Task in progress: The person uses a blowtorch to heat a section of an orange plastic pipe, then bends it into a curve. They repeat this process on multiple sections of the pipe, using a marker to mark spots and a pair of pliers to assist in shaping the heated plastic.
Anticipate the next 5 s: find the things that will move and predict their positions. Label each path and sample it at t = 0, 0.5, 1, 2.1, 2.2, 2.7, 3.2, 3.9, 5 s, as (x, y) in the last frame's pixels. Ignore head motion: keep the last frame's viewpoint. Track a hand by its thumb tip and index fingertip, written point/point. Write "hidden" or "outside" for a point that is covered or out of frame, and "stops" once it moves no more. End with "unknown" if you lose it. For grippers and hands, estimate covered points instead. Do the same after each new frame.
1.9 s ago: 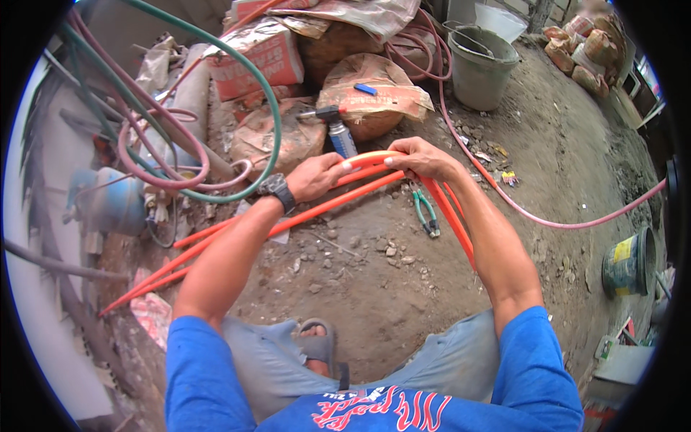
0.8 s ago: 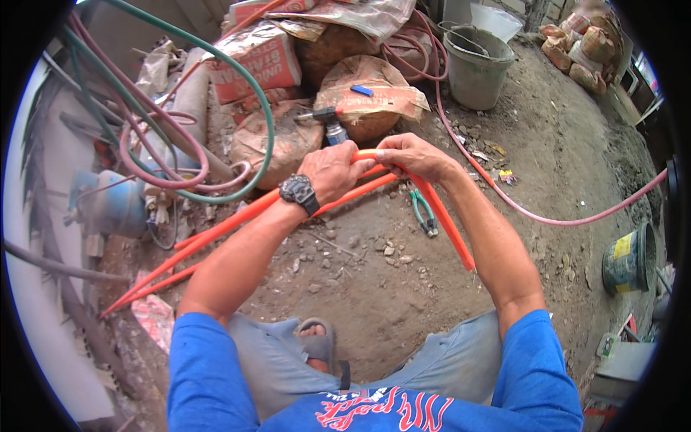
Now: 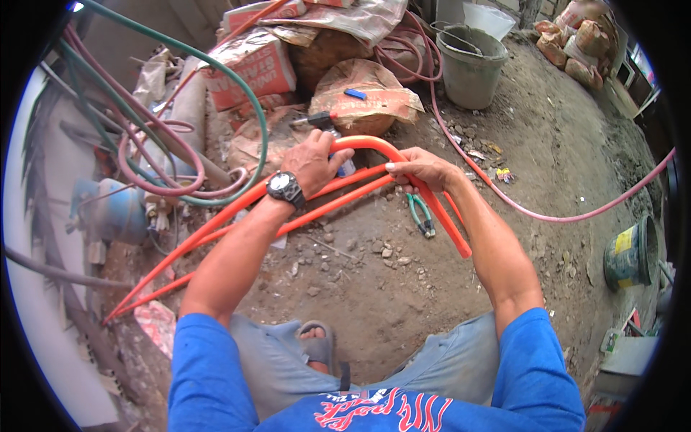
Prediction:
bent orange plastic pipe: (341, 144) (348, 159) (342, 173) (338, 169) (333, 162) (331, 161) (332, 176) (344, 201) (344, 201)
blowtorch with gas canister: (328, 129) (328, 129) (328, 129) (328, 129) (328, 129) (328, 129) (328, 129) (328, 129) (311, 144)
left hand: (349, 152)/(328, 146) (358, 168)/(339, 165) (335, 186)/(325, 183) (311, 191)/(300, 190) (309, 186)/(296, 186) (311, 185)/(298, 182) (311, 202)/(303, 196) (319, 186)/(315, 174) (333, 155)/(318, 140)
right hand: (386, 166)/(391, 172) (395, 191)/(400, 190) (391, 192)/(391, 191) (394, 177)/(391, 189) (392, 176)/(388, 190) (387, 177)/(391, 191) (391, 195)/(395, 196) (396, 187)/(399, 187) (364, 94)/(366, 81)

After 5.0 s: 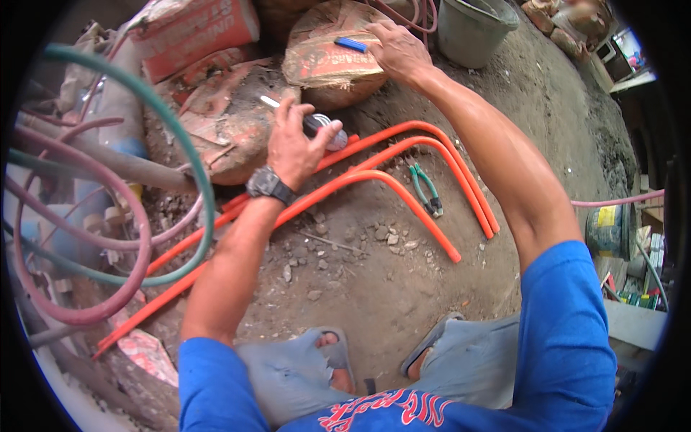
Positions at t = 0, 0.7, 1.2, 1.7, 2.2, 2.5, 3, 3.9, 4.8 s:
blowtorch with gas canister: (322, 127) (309, 173) (348, 192) (365, 219) (343, 210) (344, 227) (334, 237) (343, 231) (347, 238)
small blue lighter: (350, 44) (388, 69) (415, 88) (454, 112) (459, 132) (431, 140) (393, 152) (394, 182) (369, 225)
left hand: (331, 128)/(306, 107) (298, 188)/(309, 149) (337, 193)/(337, 143) (361, 221)/(345, 193) (319, 183)/(314, 178) (286, 192)/(313, 182) (267, 201)/(305, 194) (274, 191)/(315, 191) (285, 217)/(313, 215)
right hand: (370, 45)/(370, 28) (359, 51)/(351, 42) (411, 90)/(415, 73) (451, 100)/(450, 94) (460, 112)/(452, 131) (431, 121)/(426, 146) (391, 132)/(388, 153) (378, 166)/(386, 179) (365, 237)/(349, 219)

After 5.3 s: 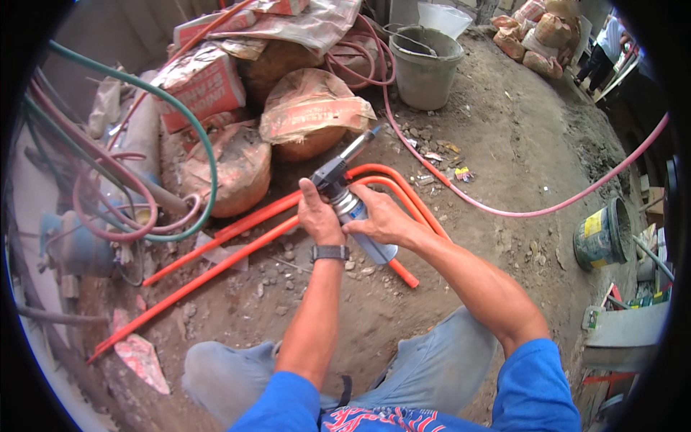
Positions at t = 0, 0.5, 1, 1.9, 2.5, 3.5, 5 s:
bent orange plastic pipe: (294, 222) (294, 222) (294, 222) (294, 222) (294, 222) (264, 242) (269, 237)
blowtorch with gas canister: (350, 207) (386, 207) (400, 189) (391, 190) (417, 196) (473, 179) (413, 196)
left hand: (302, 181)/(328, 188) (413, 252)/(394, 219) (401, 240)/(385, 210) (377, 207)/(402, 192) (296, 211)/(287, 199) (256, 262)/(257, 248) (270, 254)/(253, 240)
right hand: (346, 230)/(348, 190) (383, 223)/(381, 184) (383, 201)/(394, 174) (371, 203)/(388, 173) (406, 187)/(412, 168) (446, 168)/(443, 147) (405, 239)/(396, 199)

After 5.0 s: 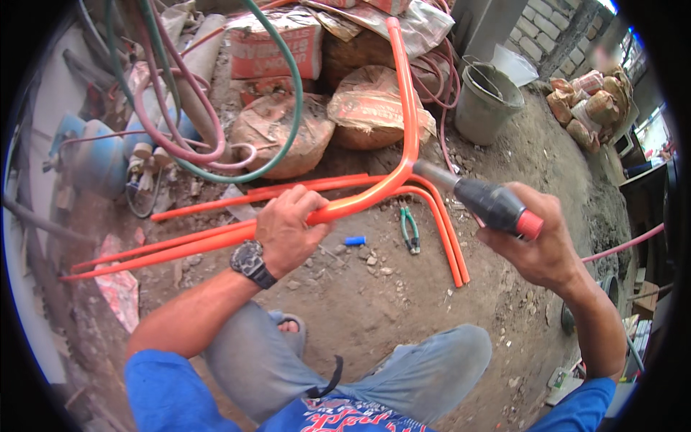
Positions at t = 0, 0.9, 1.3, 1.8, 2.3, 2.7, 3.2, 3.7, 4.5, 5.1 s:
bent orange plastic pipe: (337, 208) (339, 198) (341, 196) (340, 195) (341, 197) (340, 184) (356, 181) (358, 146) (358, 152) (369, 162)
blowtorch with gas canister: (499, 211) (456, 273) (431, 279) (430, 272) (446, 240) (454, 271) (412, 299) (405, 305) (410, 267) (424, 269)
left hand: (330, 225)/(320, 207) (324, 215)/(314, 196) (329, 212)/(318, 195) (330, 212)/(319, 197) (336, 214)/(326, 199) (332, 201)/(325, 185) (326, 199)/(321, 183) (335, 171)/(329, 144) (343, 177)/(332, 164) (352, 186)/(340, 181)
right hand: (483, 241)/(486, 209) (435, 273)/(447, 256) (417, 281)/(428, 265) (418, 284)/(435, 251) (438, 262)/(449, 224) (442, 268)/(449, 252) (421, 284)/(417, 272) (397, 305)/(411, 275) (394, 272)/(422, 240) (398, 280)/(431, 249)

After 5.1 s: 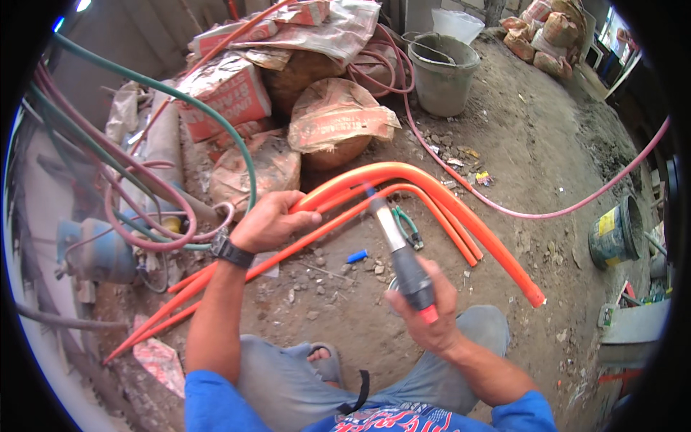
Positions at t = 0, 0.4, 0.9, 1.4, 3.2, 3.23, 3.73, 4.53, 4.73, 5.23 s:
bent orange plastic pipe: (317, 198) (321, 199) (315, 203) (340, 206) (328, 194) (327, 191) (325, 191) (308, 177) (303, 173) (297, 175)
blowtorch with gas canister: (410, 279) (429, 271) (487, 310) (493, 207) (449, 250) (452, 251) (460, 238) (440, 247) (439, 241) (382, 262)
left hand: (319, 218)/(312, 215) (322, 219)/(313, 213) (313, 221)/(302, 215) (334, 219)/(322, 210) (332, 208)/(318, 197) (330, 206)/(316, 195) (327, 208)/(312, 196) (308, 195)/(294, 184) (305, 193)/(293, 184) (299, 209)/(298, 195)
right hand: (388, 296)/(410, 257) (401, 285)/(425, 250) (465, 339)/(479, 285) (479, 230)/(482, 188) (444, 267)/(436, 225) (444, 264)/(440, 222) (444, 254)/(450, 211) (417, 270)/(430, 222) (410, 265)/(425, 221) (370, 278)/(394, 226)

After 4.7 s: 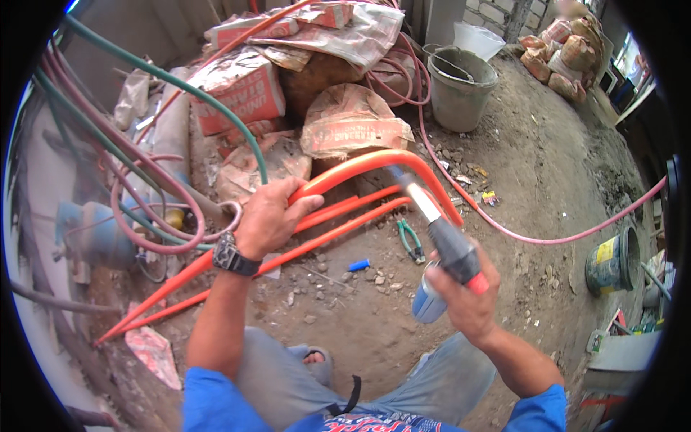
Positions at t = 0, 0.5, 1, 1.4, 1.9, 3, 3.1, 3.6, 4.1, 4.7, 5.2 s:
bent orange plastic pipe: (317, 186) (313, 188) (313, 196) (311, 193) (314, 208) (333, 206) (304, 207) (304, 207) (331, 227) (340, 245) (334, 247)
blowtorch with gas canister: (447, 266) (394, 286) (387, 303) (428, 291) (454, 285) (407, 252) (401, 249) (404, 238) (384, 227) (350, 219) (314, 173)
left hand: (317, 204)/(305, 193) (310, 221)/(309, 205) (318, 221)/(319, 214) (313, 219)/(313, 209) (307, 235)/(302, 222) (339, 253)/(332, 216) (353, 279)/(355, 227) (402, 295)/(394, 235) (377, 258)/(371, 222) (334, 231)/(342, 210) (333, 181)/(308, 177)
right hand: (417, 287)/(435, 245) (380, 300)/(408, 252) (377, 311)/(408, 272) (400, 280)/(422, 259) (436, 256)/(444, 220) (411, 224)/(411, 209) (407, 220)/(410, 203) (438, 224)/(438, 249) (452, 251)/(461, 235) (411, 261)/(417, 250) (403, 257)/(409, 247)

